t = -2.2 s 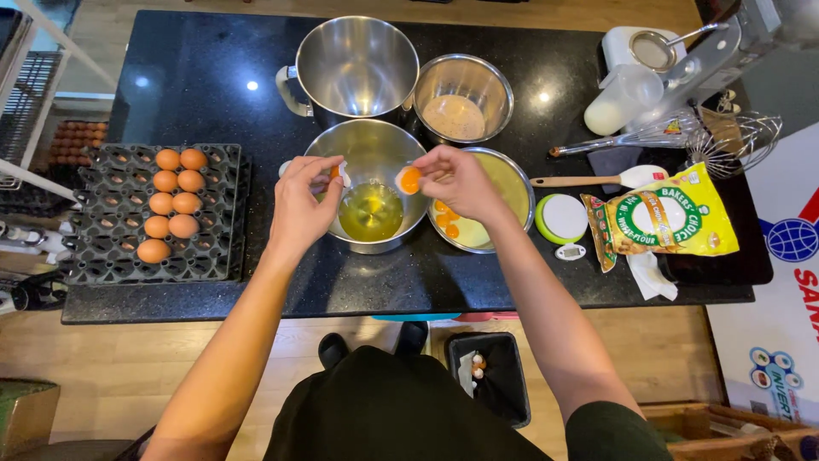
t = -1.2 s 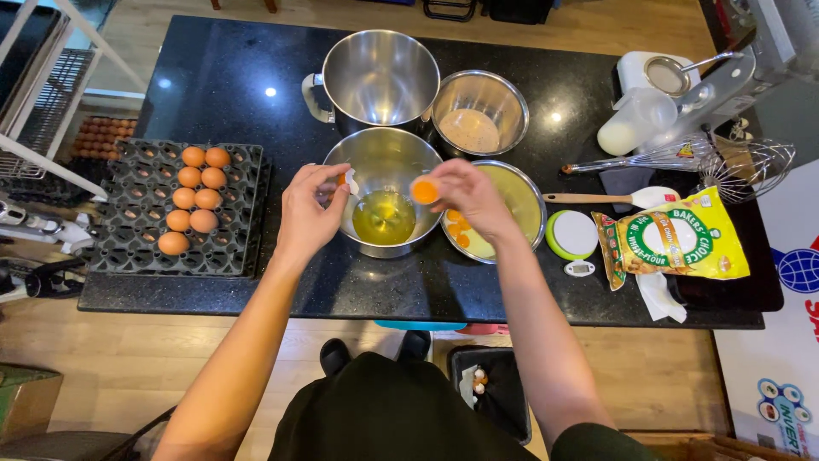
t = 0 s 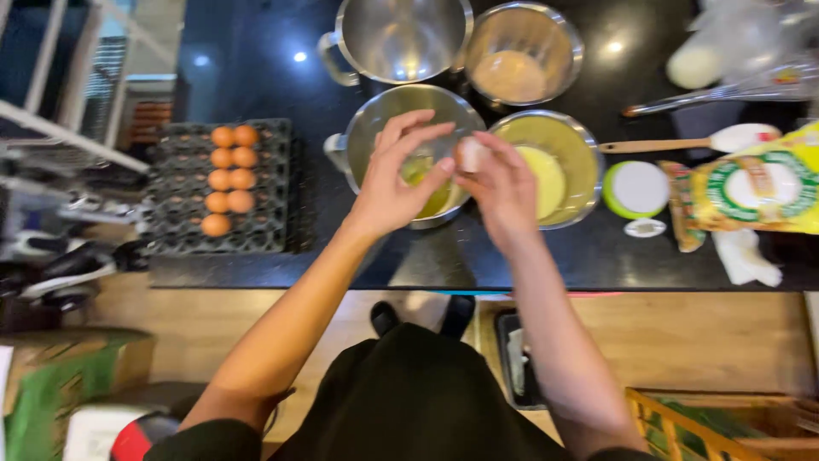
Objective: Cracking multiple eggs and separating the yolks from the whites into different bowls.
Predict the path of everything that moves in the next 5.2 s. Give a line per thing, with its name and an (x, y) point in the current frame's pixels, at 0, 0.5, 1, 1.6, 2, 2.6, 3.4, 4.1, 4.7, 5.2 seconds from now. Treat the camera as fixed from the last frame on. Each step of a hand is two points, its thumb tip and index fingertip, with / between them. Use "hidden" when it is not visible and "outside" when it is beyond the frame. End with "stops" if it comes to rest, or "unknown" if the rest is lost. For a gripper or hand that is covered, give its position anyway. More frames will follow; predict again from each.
brown eggshell half: (470, 155) (580, 322) hidden hidden hidden hidden hidden hidden hidden hidden
brown egg: (241, 201) (240, 198) (299, 190) (455, 170) (432, 165) (403, 166) (414, 165) (411, 162) (411, 162) (404, 152)
left hand: (449, 165)/(448, 128) (251, 213)/(228, 199) (271, 181)/(232, 166) (436, 168)/(417, 139) (428, 183)/(426, 147) (407, 173)/(399, 150) (409, 168)/(403, 148) (400, 153)/(406, 156) (401, 147)/(409, 146) (392, 145)/(404, 142)
right hand: (486, 158)/(480, 137) (621, 336)/(627, 329) (554, 224)/(561, 210) (460, 187)/(462, 150) (441, 169)/(441, 144) (408, 179)/(409, 145) (408, 173)/(417, 142) (425, 154)/(421, 135) (433, 150)/(426, 140) (437, 145)/(430, 129)

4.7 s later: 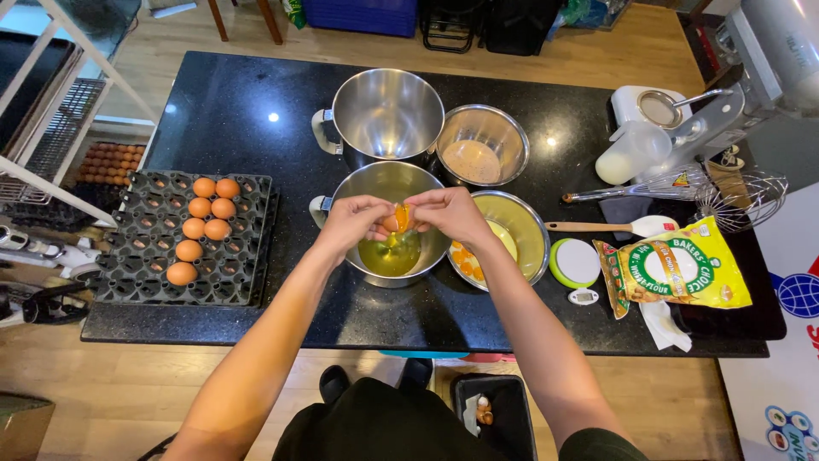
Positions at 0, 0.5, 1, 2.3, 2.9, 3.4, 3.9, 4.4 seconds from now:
brown egg: (398, 219) (393, 211) (390, 200) (414, 207) (419, 202) (395, 202) (396, 202) (410, 201)
small eggshell half: hidden (408, 215) (411, 201) (396, 196) (398, 200) (417, 201) (412, 205) (389, 197)
left hand: (388, 207)/(393, 208) (380, 206)/(389, 204) (379, 206)/(387, 192) (393, 208)/(392, 182) (393, 208)/(391, 188) (385, 209)/(387, 188) stops
right hand: (414, 212)/(408, 204) (419, 208)/(413, 195) (422, 201)/(422, 181) (415, 220)/(424, 196) (422, 213)/(431, 187) stops

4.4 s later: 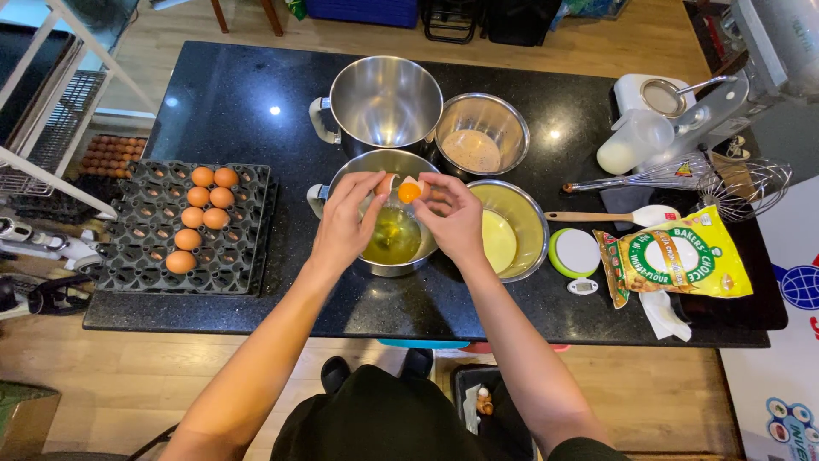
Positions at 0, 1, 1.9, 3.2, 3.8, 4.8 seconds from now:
brown egg: (408, 191) (388, 189) (389, 194) (382, 194) (383, 194) (472, 227)
small eggshell half: (386, 186) (413, 188) (407, 198) (401, 201) (400, 201) (546, 239)
left hand: (384, 198)/(381, 173) (380, 197)/(379, 177) (381, 197)/(385, 180) (374, 195)/(377, 180) (374, 195)/(378, 182) (484, 248)/(490, 233)
right hand: (414, 203)/(423, 177) (414, 204)/(418, 175) (414, 200)/(417, 178) (407, 197)/(405, 183) (403, 204)/(403, 184) (556, 241)/(562, 231)

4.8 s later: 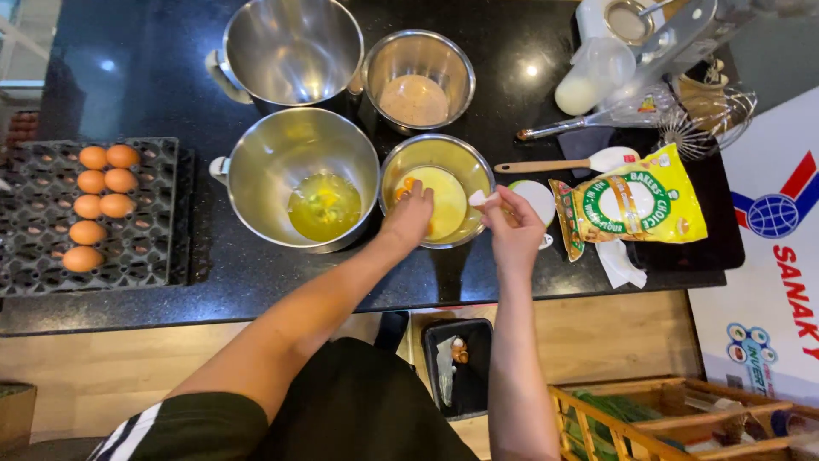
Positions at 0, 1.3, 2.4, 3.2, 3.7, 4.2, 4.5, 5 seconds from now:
brown egg: (412, 188) (427, 370) hidden hidden hidden hidden hidden hidden
brown egg: (116, 205) (115, 221) (320, 223) (342, 186) (306, 193) (292, 184) stops
left hand: (421, 213)/(427, 196) (83, 236)/(84, 212) (272, 264)/(254, 206) (254, 236)/(238, 208) (251, 226)/(240, 195) (249, 208)/(238, 189) stops
right hand: (491, 201)/(498, 189) (495, 333)/(520, 314) (278, 252)/(284, 204) (300, 215)/(289, 182) (273, 198)/(293, 177) (270, 209)/(297, 176) (253, 207)/(270, 179) (250, 204)/(261, 182)

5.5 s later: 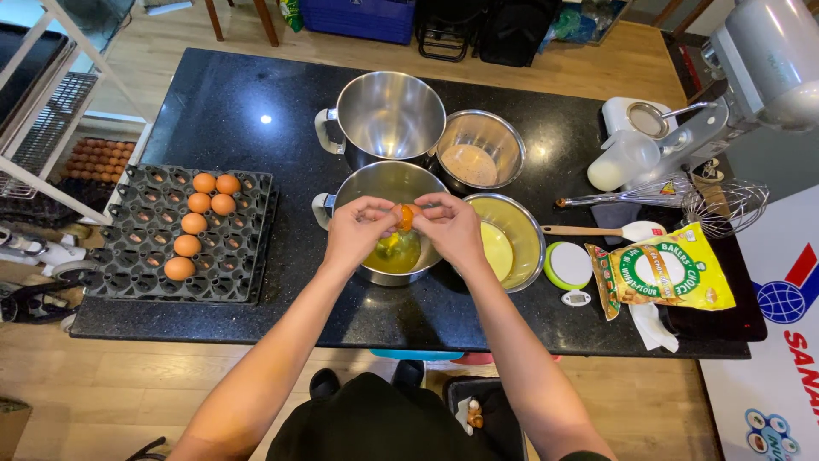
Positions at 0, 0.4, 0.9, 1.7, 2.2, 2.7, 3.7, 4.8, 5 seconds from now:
small eggshell half: hidden hidden (386, 201) (394, 205) (411, 209) (412, 218) (402, 198) (399, 203) (418, 211)
left hand: (397, 213)/(394, 207) (393, 208)/(390, 200) (374, 194)/(385, 192) (390, 213)/(393, 195) (381, 210)/(385, 195) (383, 208)/(387, 192) (393, 206)/(402, 186) (395, 211)/(396, 193) (390, 212)/(387, 193)
right hand: (417, 221)/(418, 203) (421, 222)/(415, 205) (427, 217)/(422, 200) (422, 210)/(415, 196) (419, 206)/(416, 194) (421, 204)/(410, 204) (430, 201)/(415, 201) (421, 192)/(418, 200) (421, 192)/(419, 200)

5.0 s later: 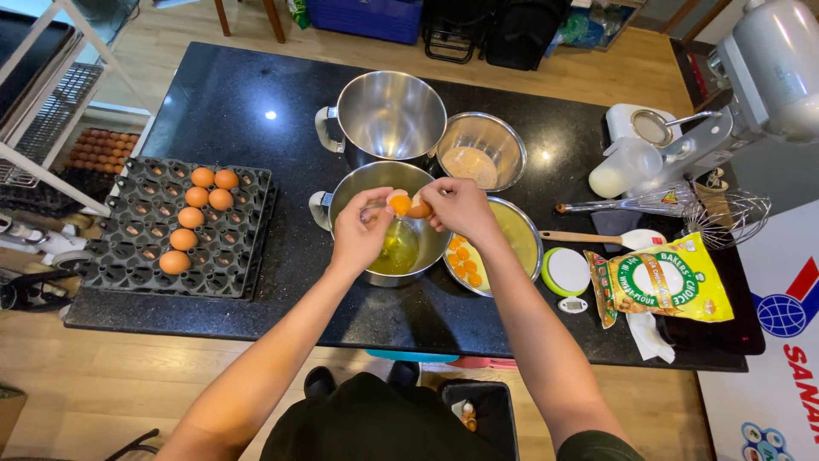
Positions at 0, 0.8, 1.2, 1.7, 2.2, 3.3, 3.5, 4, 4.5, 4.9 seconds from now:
brown egg: (399, 202) (403, 209) (417, 214) (425, 210) (481, 229) (583, 393) (514, 413) hidden hidden hidden
small eggshell half: (420, 209) (395, 200) (394, 204) (382, 207) (403, 205) hidden hidden hidden hidden hidden
brown egg: (220, 199) (220, 199) (220, 199) (220, 199) (220, 199) (220, 199) (228, 198) (249, 196) (416, 224) (437, 218)
left hand: (391, 209)/(389, 189) (393, 206)/(393, 191) (390, 207)/(392, 192) (377, 210)/(379, 196) (397, 209)/(400, 192) (422, 207)/(416, 189) (260, 192)/(242, 179) (263, 196)/(237, 188) (413, 236)/(392, 204) (398, 225)/(395, 211)
right hand: (424, 190)/(421, 198) (417, 207)/(420, 201) (428, 205)/(420, 205) (434, 196)/(427, 200) (475, 233)/(485, 225) (591, 395)/(575, 384) (590, 401)/(584, 405) (466, 240)/(466, 231) (414, 239)/(411, 208) (438, 235)/(432, 208)

